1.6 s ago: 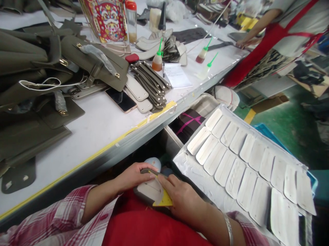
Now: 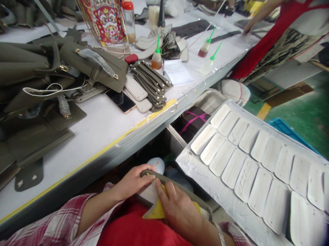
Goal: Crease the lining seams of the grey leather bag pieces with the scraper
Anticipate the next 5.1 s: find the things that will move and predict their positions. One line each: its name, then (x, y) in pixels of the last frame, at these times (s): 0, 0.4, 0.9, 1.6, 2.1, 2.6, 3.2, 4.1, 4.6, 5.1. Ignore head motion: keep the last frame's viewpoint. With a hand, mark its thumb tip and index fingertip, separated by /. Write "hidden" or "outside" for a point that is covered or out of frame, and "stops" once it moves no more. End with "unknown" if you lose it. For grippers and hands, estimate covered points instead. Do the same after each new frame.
yellow plastic scraper: (157, 210) (156, 209) (157, 209) (157, 209) (156, 218) (184, 203) (251, 240) (222, 197) (224, 202) (257, 238)
grey leather bag with white lining: (149, 191) (148, 190) (149, 190) (148, 192) (149, 197) (160, 199) (164, 205) (176, 211) (174, 215) (173, 213)
left hand: (154, 176)/(157, 172) (154, 176)/(157, 171) (154, 177)/(157, 171) (153, 178)/(156, 173) (154, 182)/(157, 175) (146, 184)/(152, 168) (148, 178)/(155, 172) (148, 182)/(157, 174) (145, 187)/(156, 181) (145, 183)/(154, 184)
right hand: (159, 205)/(157, 180) (162, 200)/(157, 179) (163, 201)/(157, 180) (164, 200)/(155, 181) (162, 204)/(156, 185) (173, 203)/(168, 180) (264, 226)/(242, 210) (219, 203)/(223, 188) (217, 203)/(225, 189) (206, 198)/(208, 182)

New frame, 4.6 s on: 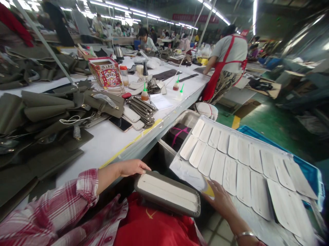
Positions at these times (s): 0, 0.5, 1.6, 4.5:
yellow plastic scraper: (209, 189) (222, 194) stops
grey leather bag with white lining: (168, 193) (168, 194) (148, 184) (174, 189)
grey leather base panel with studs: (131, 114) (131, 114) (131, 114) (161, 203)
left hand: (146, 175)/(153, 173) (145, 175)/(152, 177) (143, 172)/(146, 165) unknown
right hand: (204, 192)/(208, 180) (190, 180)/(190, 170) (145, 169)/(150, 174) (209, 227)/(202, 224)

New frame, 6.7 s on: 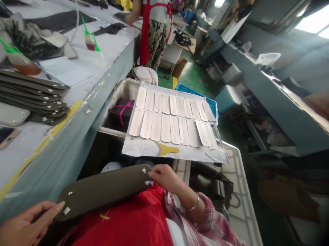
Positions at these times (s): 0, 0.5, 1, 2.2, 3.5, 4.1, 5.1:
grey leather base panel with studs: (105, 191) (109, 188) (118, 183) (119, 182) (91, 193) (95, 193) (113, 186)
right hand: (151, 173)/(153, 180) (151, 173)/(155, 179) (151, 173)/(156, 180) (149, 170)/(158, 173) (79, 210)/(77, 181) (73, 217)/(66, 185) (122, 203)/(120, 169)

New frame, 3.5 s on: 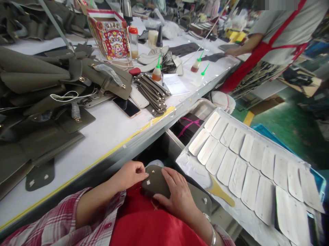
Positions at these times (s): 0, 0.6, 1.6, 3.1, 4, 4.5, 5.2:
grey leather bag with white lining: hidden hidden hidden hidden (160, 207) (160, 214) (163, 213)
grey leather base panel with studs: (170, 189) (171, 192) (181, 196) (174, 191) (170, 192) (177, 196) (172, 194)
left hand: (149, 173)/(143, 177) (148, 176)/(150, 165) (173, 205)/(178, 179) (162, 198)/(169, 168) (148, 179)/(154, 167) (149, 184)/(154, 167) (148, 187)/(156, 170)
right hand: (157, 195)/(162, 171) (152, 196)/(157, 169) (186, 221)/(192, 187) (169, 205)/(172, 178) (179, 216)/(174, 191) (150, 204)/(161, 171) (186, 213)/(190, 185)

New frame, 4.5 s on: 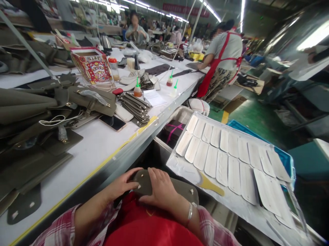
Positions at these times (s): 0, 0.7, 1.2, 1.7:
grey leather bag with white lining: (152, 208) (154, 207) (164, 214) (169, 218)
grey leather base panel with studs: (164, 189) (160, 189) (170, 193) (161, 192)
left hand: (139, 184)/(143, 169) (138, 186)/(144, 171) (177, 210)/(181, 180) (189, 217)/(192, 188)
right hand: (142, 202)/(149, 171) (174, 202)/(176, 179) (194, 197)/(192, 197) (190, 194)/(179, 198)

